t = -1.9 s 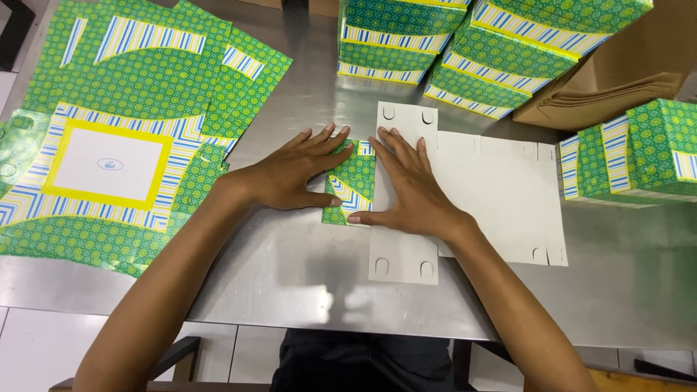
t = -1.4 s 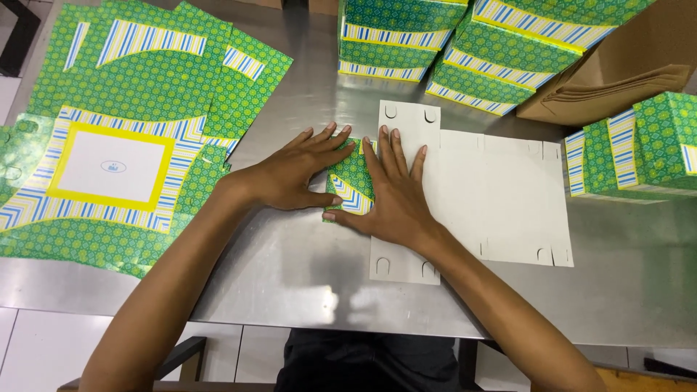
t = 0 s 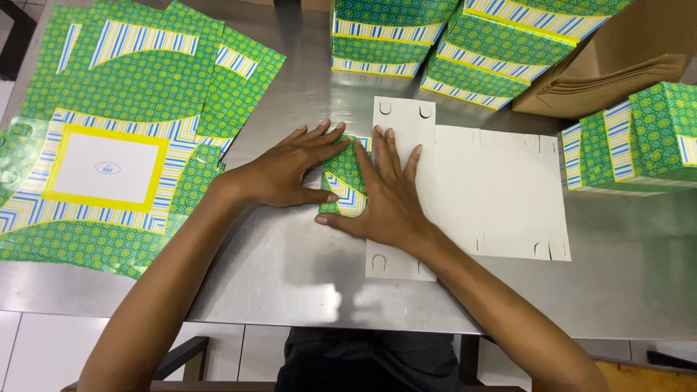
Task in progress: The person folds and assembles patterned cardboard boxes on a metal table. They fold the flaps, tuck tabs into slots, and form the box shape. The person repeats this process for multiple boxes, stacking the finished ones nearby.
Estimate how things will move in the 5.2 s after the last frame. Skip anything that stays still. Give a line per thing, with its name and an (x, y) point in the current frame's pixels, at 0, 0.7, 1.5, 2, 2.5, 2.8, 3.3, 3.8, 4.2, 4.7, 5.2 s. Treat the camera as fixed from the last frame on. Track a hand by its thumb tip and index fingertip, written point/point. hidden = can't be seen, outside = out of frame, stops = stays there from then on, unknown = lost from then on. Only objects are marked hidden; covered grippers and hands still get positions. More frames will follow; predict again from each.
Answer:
flat cardboard box blank, white inside and green patterned outside: (441, 191) (449, 191) (425, 200) (424, 202) (439, 213) (442, 210) (440, 206) (445, 202) (441, 206) stops
left hand: (337, 201)/(352, 142) (341, 155)/(361, 141) (317, 110)/(325, 110) (297, 135)/(317, 80) (338, 164)/(330, 121) (340, 151)/(335, 120) (332, 140)/(329, 122) (371, 177)/(379, 159) (367, 189)/(378, 190) (371, 214)/(375, 190) (370, 214)/(373, 190)
right hand: (319, 221)/(356, 143) (353, 225)/(342, 225) (328, 247)/(314, 242) (343, 241)/(325, 234) (357, 281)/(311, 259) (382, 238)/(340, 241) (389, 275)/(368, 243) (404, 251)/(391, 245) (405, 229)/(412, 215) (395, 243)/(387, 147) (366, 251)/(374, 145)

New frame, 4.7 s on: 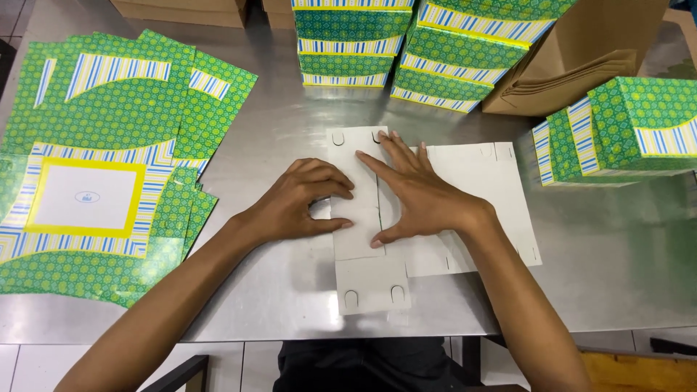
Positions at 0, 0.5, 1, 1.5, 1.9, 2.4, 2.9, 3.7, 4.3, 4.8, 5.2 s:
flat cardboard box blank, white inside and green patterned outside: (414, 213) (412, 211) (414, 206) stops
right hand: (373, 252)/(359, 158) (345, 261)/(347, 157) (335, 262)/(335, 167) (369, 252)/(365, 150) (376, 250)/(373, 149) (331, 254)/(343, 150) (359, 246)/(364, 143) (362, 166)/(394, 112) (319, 175)/(387, 110) (357, 169)/(393, 110) (353, 168)/(392, 109)

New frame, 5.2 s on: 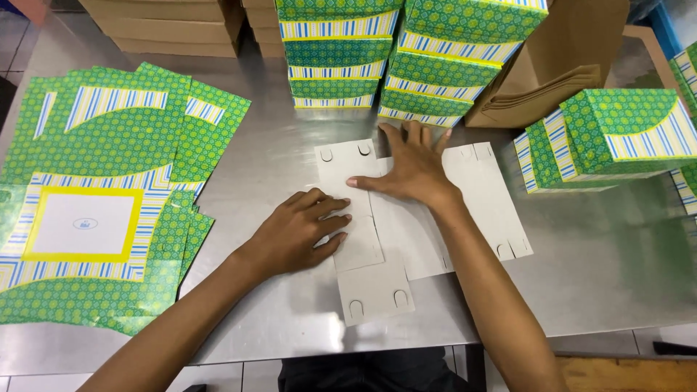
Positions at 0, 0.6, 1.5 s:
left hand: (341, 234)/(347, 223) (345, 242)/(348, 224) (339, 209)/(353, 200)
right hand: (348, 184)/(382, 127) (322, 187)/(381, 126) (393, 269)/(367, 274)

